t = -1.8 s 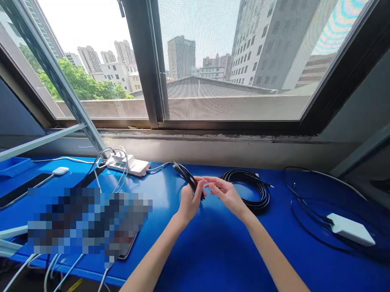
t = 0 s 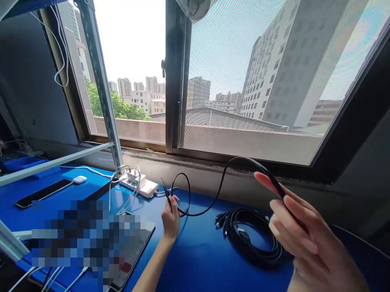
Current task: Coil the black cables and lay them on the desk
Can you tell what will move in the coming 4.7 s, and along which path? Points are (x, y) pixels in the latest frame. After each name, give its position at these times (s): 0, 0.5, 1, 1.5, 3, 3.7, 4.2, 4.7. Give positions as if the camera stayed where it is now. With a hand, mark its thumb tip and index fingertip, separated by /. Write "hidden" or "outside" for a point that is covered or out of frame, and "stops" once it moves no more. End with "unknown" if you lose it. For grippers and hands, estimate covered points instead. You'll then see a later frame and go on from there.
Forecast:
black cable: (219, 193) (241, 202) (228, 193) (217, 196) (228, 198) (230, 190) (208, 191) (224, 203)
left hand: (173, 198)/(178, 203) (171, 196)/(183, 206) (181, 160)/(191, 195) (211, 169)/(222, 183) (199, 169)/(192, 169) (206, 167)/(208, 186) (187, 164)/(182, 185) (203, 170)/(200, 188)
right hand: (282, 192)/(249, 182) (347, 209)/(303, 213) (283, 193)/(261, 185) (209, 204)/(215, 180) (237, 182)/(235, 168) (243, 188)/(246, 175) (218, 183)/(218, 182) (226, 179)/(219, 192)

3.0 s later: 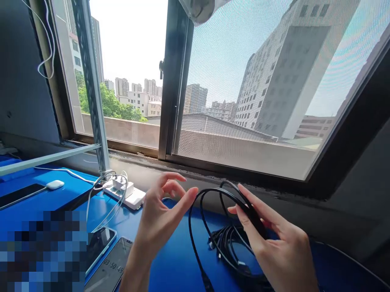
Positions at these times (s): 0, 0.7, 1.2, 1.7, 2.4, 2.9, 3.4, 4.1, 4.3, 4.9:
black cable: (227, 223) (231, 216) (203, 213) (223, 231) (232, 219) (244, 217) (253, 216) (220, 203) (221, 206) (225, 211)
left hand: (194, 187)/(186, 184) (202, 182)/(203, 204) (181, 178)/(172, 204) (198, 185)/(194, 207) unknown
right hand: (238, 204)/(235, 186) (250, 220)/(253, 201) (217, 204)/(216, 202) (227, 203)/(217, 216) (238, 212)/(228, 205) unknown

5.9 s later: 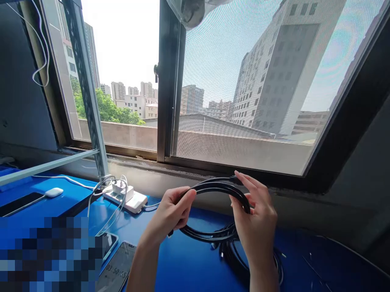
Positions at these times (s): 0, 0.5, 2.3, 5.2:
black cable: (212, 208) (206, 204) (185, 232) (186, 237)
left hand: (200, 190)/(183, 209) (184, 178)/(175, 199) (171, 225)/(170, 217) (204, 249)/(206, 240)
right hand: (230, 187)/(232, 174) (223, 190)/(222, 192) (198, 222)/(198, 216) (219, 224)/(220, 220)

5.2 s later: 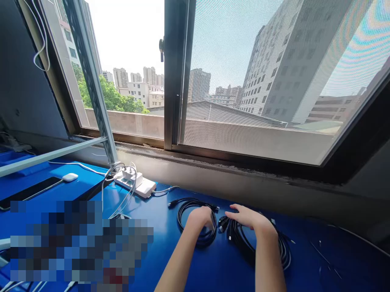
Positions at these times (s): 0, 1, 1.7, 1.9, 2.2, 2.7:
black cable: (195, 221) (199, 225) (200, 228) stops
black cable: (257, 237) (252, 235) (275, 190) (270, 183) (262, 183) (244, 192)
left hand: (212, 232)/(214, 224) (209, 201)/(208, 202) (218, 184)/(218, 191) (224, 173)/(230, 186) (225, 166)/(237, 184) (230, 172)/(230, 177)
right hand: (228, 210)/(228, 207) (232, 203)/(239, 214) (283, 182)/(273, 173) (282, 179)/(269, 169) (264, 185)/(255, 166) (250, 196)/(226, 180)

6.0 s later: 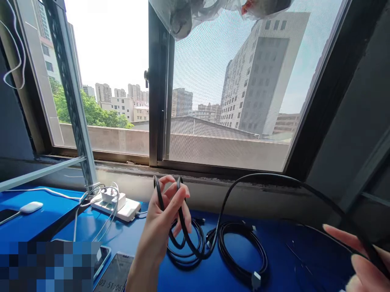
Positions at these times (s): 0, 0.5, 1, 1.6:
black cable: (225, 213) (219, 219) (202, 232) (195, 229)
left hand: (188, 184)/(179, 183) (146, 179)/(163, 202) (179, 186)/(200, 207) (191, 192)/(203, 211)

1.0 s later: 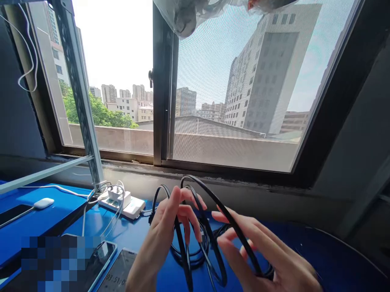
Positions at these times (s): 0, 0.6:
black cable: (207, 231) (199, 228)
left hand: (184, 184)/(205, 206) (196, 191)/(207, 211)
right hand: (219, 234)/(214, 208) (197, 229)/(201, 191)

